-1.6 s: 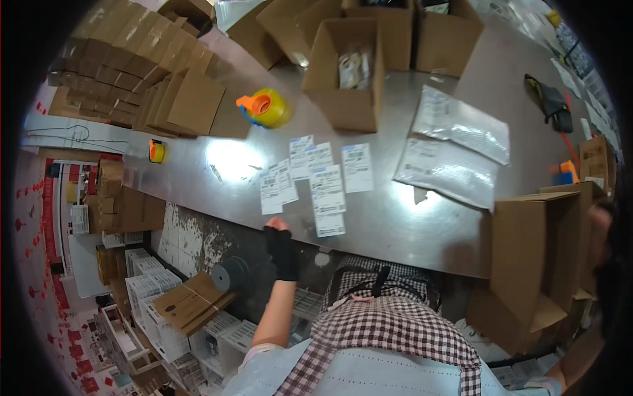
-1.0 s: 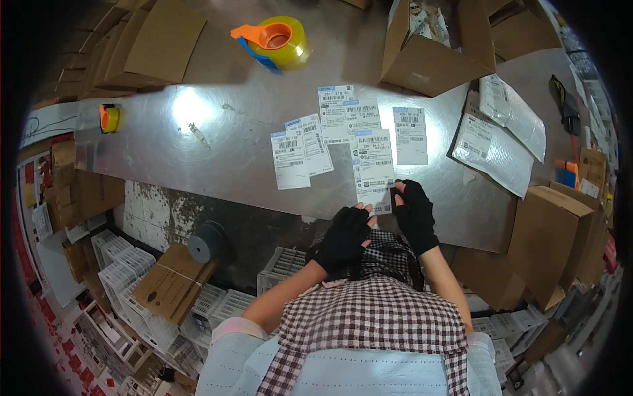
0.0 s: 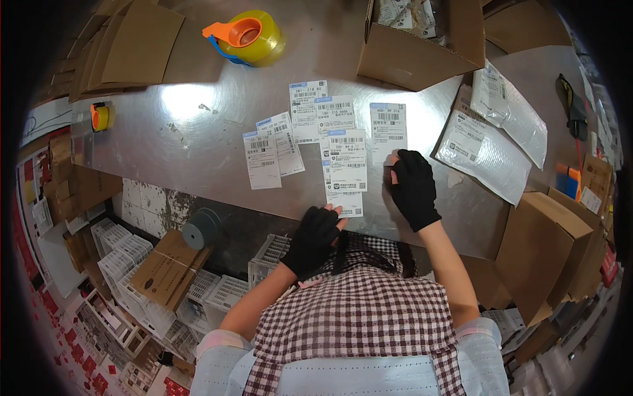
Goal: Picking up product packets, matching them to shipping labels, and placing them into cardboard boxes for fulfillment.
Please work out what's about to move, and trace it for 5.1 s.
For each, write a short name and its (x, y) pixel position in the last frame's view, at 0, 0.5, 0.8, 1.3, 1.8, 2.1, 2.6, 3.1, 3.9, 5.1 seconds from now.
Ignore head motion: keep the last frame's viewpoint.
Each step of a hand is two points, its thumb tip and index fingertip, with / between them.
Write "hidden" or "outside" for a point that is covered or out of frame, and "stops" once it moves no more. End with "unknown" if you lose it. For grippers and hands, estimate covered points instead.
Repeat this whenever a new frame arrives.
strip of white shipping labels: (347, 171) (347, 171) (345, 174) (351, 209) (338, 223) (326, 223) (191, 200) (179, 179) (183, 182) (189, 193)
strip of white shipping labels: (335, 118) (335, 118) (335, 118) (335, 118) (341, 156) (301, 189) (194, 134) (178, 127) stops
left hand: (334, 237)/(343, 219) (334, 237)/(345, 220) (336, 236)/(343, 222) (340, 217)/(335, 203) (333, 235)/(330, 229) (316, 228)/(312, 216) (194, 206)/(198, 201) (172, 190)/(186, 187) (178, 202)/(185, 201) (176, 205)/(187, 201)
right hand: (396, 172)/(397, 160) (373, 160)/(369, 140) (366, 152)/(359, 130) (371, 189)/(372, 185) (351, 128)/(345, 98) (317, 175)/(311, 152) (199, 98)/(204, 90) (187, 176)/(193, 178) (182, 177)/(189, 180) (181, 188)/(188, 185)

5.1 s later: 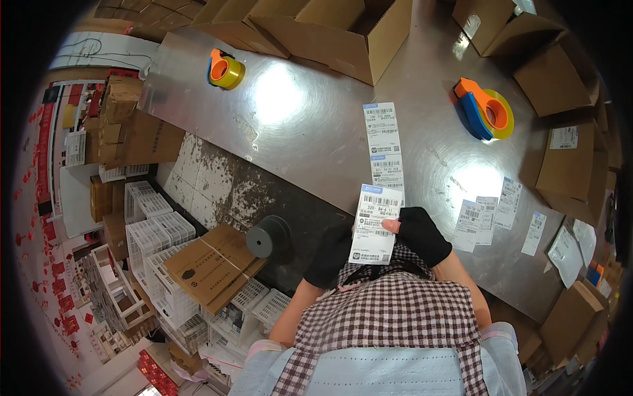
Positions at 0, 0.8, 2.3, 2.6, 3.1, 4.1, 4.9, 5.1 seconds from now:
strip of white shipping labels: (376, 225) (330, 154) hidden hidden hidden hidden hidden hidden
small stack of sealed white mailers: hidden hidden hidden (148, 263) (148, 263) (158, 261) (161, 248) (161, 249)
left hand: (361, 234)/(367, 231) (291, 136)/(280, 115) (263, 281)/(263, 279) (237, 258)/(241, 259) (224, 248)/(228, 247) (158, 255)/(159, 254) (195, 293)/(199, 297) (185, 285)/(187, 292)
right hand: (387, 221)/(381, 217) (357, 175)/(367, 142) (246, 212)/(242, 207) (181, 180)/(180, 179) (141, 241)/(141, 242) (159, 250)/(162, 252) (163, 237)/(166, 235) (163, 236)/(165, 236)

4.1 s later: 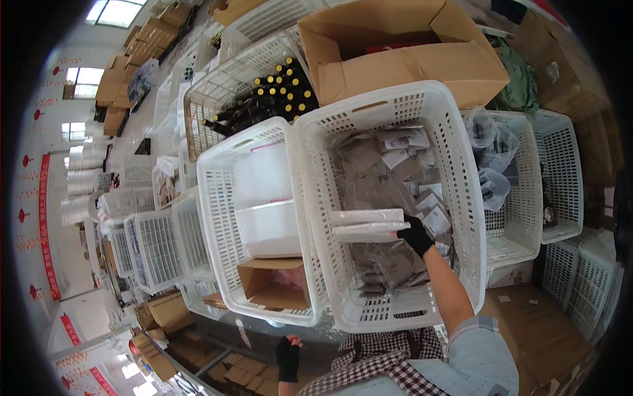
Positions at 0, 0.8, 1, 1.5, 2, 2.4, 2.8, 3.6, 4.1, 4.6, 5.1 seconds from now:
small stack of sealed white mailers: (368, 225) (375, 255) stops
white bubble mailer: (267, 230) (267, 230) (267, 230) (269, 230) (260, 227) (234, 250) (225, 299) (184, 376) (177, 364) (179, 356) (186, 352)
clear packet of brown product with label: hidden hidden hidden hidden (431, 213) (420, 212) (276, 313) hidden hidden hidden hidden
left hand: (294, 339)/(296, 337) (257, 239)/(250, 238) (281, 231)/(269, 221) (305, 219)/(314, 214) (248, 215)/(246, 214) (221, 259)/(216, 251) (244, 304)/(237, 296) (180, 339)/(169, 333) (197, 347)/(187, 344) (198, 348)/(187, 343) (181, 361)/(180, 357)
right hand: (389, 233)/(390, 219) (402, 252)/(411, 241) (405, 251)/(412, 240) (418, 240)/(427, 236) (438, 214)/(430, 198) (426, 223)/(424, 217) (290, 323)/(283, 304) (218, 338)/(204, 335) (196, 349)/(184, 346) (192, 352)/(179, 349) (261, 290)/(259, 286)

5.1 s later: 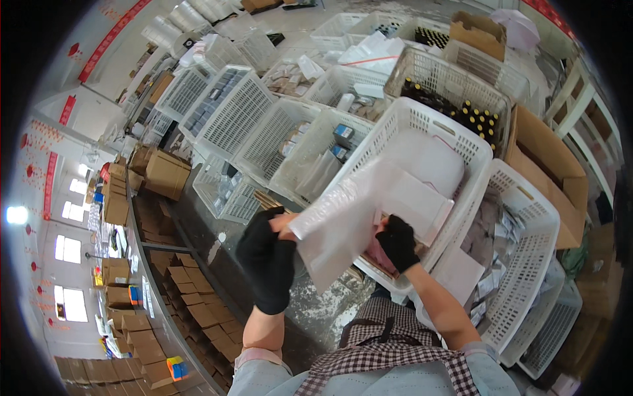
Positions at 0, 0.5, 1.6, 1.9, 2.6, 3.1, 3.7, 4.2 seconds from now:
white bubble mailer: (336, 226) (435, 293) (448, 302) (439, 300) (452, 299) (460, 272) stops
white bubble mailer: (415, 203) (415, 203) (415, 203) (415, 203) (415, 203) (415, 203) (420, 199) (459, 206)
clear packet of brown product with label: hidden hidden hidden hidden hidden (470, 318) (471, 322) (527, 224)
left hand: (295, 229)/(296, 223) (354, 310)/(351, 299) (406, 285)/(405, 286) (401, 285)/(399, 281) (393, 328)/(410, 317) (402, 203)/(417, 207) (420, 178)/(420, 178) (433, 215)/(448, 205)
right hand: (380, 233)/(382, 228) (408, 289)/(407, 253) (463, 295)/(462, 289) (442, 304)/(444, 302) (458, 299)/(461, 296) (460, 295)/(464, 294) (480, 311)/(478, 307) (539, 244)/(544, 224)

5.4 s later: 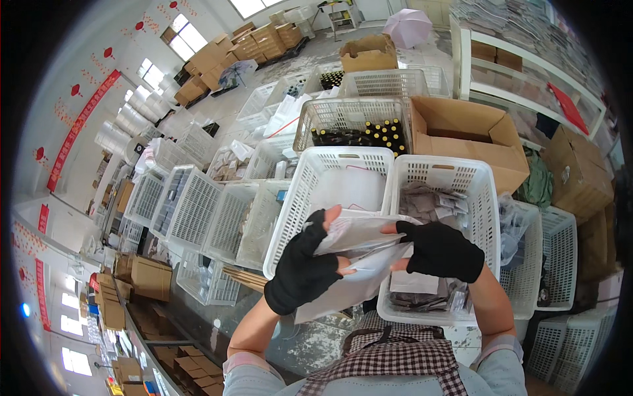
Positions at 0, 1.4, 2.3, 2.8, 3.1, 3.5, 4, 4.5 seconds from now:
white bubble mailer: (351, 267) (295, 282) (370, 290) (382, 293) (383, 307) (382, 311) (381, 306) (415, 270)
left hand: (346, 271)/(346, 260) (272, 289)/(273, 287) (328, 271)/(325, 267) (350, 279)/(369, 286) (358, 304)/(361, 302) (357, 306)/(354, 298) (362, 347)/(373, 333) (344, 242)/(352, 237)
right hand: (397, 260)/(390, 234) (313, 269)/(310, 258) (391, 298)/(395, 296) (408, 290)/(406, 281) (418, 293)/(416, 296) (406, 306)/(411, 302) (406, 300)/(409, 299) (439, 274)/(443, 273)

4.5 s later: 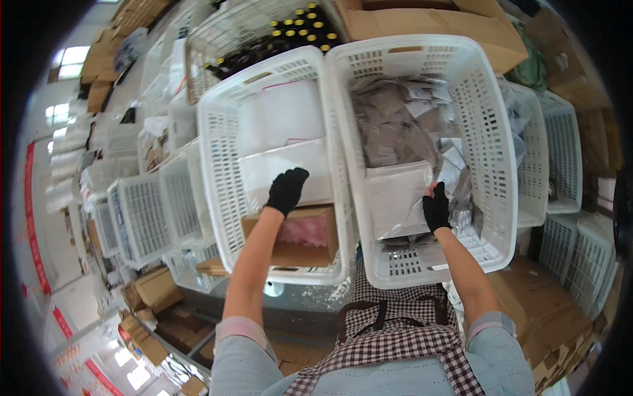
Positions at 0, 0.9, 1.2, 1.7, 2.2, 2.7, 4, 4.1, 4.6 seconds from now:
white bubble mailer: (283, 175) (254, 184) (256, 221) (287, 284) (291, 292) (301, 316) (297, 341) (295, 342) (315, 345)
clear packet of brown product with label: hidden (458, 210) (288, 218) (246, 280) (146, 232) (263, 390) outside outside outside
left hand: (300, 185)/(307, 175) (234, 195)/(228, 185) (238, 261)/(236, 253) (259, 311)/(251, 311) (264, 320)/(248, 319) (283, 328)/(272, 329) (258, 350)/(247, 357) (262, 351)/(250, 357) (263, 340)/(252, 345)
right hand: (432, 190)/(436, 187) (481, 217)/(490, 197) (360, 239)/(382, 221) (292, 286)/(304, 258) unknown

